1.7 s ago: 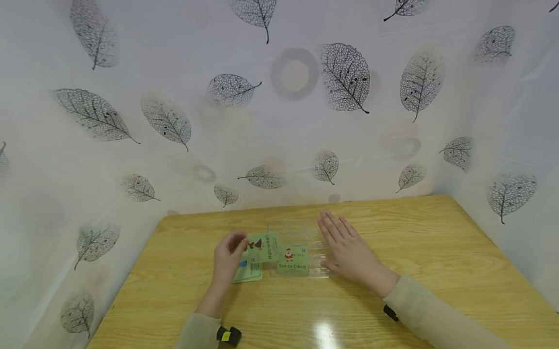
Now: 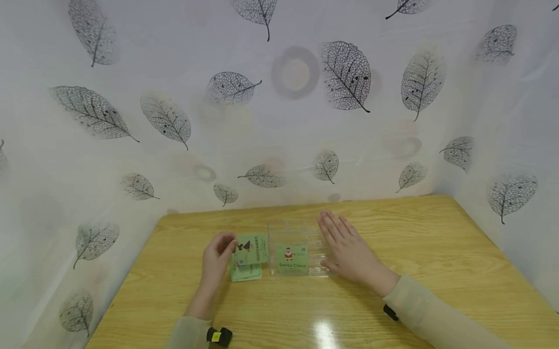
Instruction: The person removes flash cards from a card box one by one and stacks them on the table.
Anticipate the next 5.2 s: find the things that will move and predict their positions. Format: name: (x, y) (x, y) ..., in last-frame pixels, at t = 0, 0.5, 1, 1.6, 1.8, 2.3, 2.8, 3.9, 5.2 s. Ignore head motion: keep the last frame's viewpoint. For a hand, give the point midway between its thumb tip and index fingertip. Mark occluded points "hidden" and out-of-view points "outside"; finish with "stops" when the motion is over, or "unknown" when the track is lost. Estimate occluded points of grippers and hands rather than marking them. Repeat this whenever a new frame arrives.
green Halloween witch flash card: (252, 248) (249, 253) (248, 257) (247, 259) (248, 259) (248, 259) (248, 260) (251, 268) (251, 268)
left hand: (235, 239) (234, 242) (232, 246) (230, 249) (230, 249) (231, 249) (232, 249) (230, 246) (239, 247)

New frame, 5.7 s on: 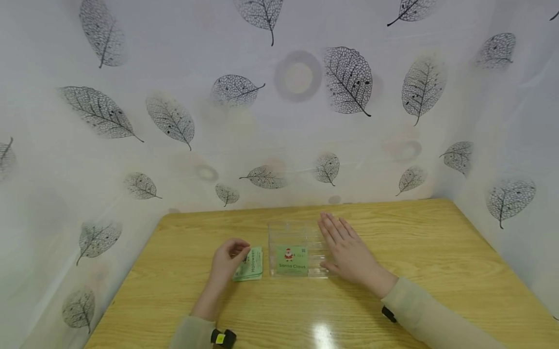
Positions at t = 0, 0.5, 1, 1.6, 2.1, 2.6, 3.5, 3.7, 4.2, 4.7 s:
left hand: (248, 249) (254, 251) (262, 252) (267, 252) (270, 251) (273, 251) stops

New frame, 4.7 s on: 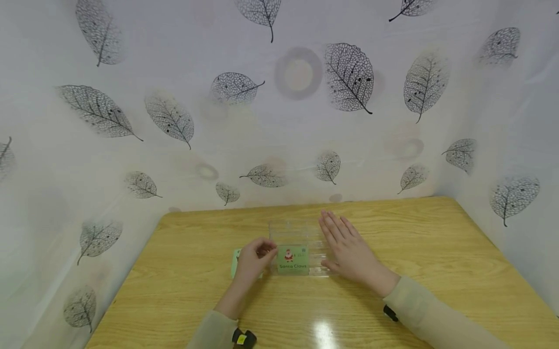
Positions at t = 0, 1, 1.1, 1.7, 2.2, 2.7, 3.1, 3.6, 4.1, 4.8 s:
green Santa Claus flash card: (293, 259) (292, 256) (291, 256) (286, 255) (281, 251) (278, 251) (272, 251) (264, 252) (257, 250) (249, 252)
left hand: (276, 250) (275, 249) (275, 248) (271, 244) (264, 241) (261, 240) (256, 240) (247, 241) (241, 240) (232, 242)

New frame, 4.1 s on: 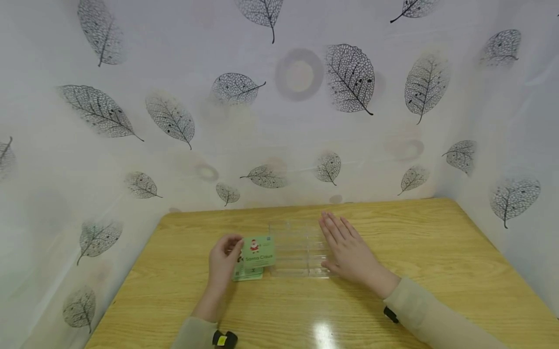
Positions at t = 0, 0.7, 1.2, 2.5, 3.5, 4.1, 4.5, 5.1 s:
green Santa Claus flash card: (258, 251) (249, 252) (247, 256) (248, 260) stops
left hand: (241, 241) (232, 242) (231, 244) (231, 247) stops

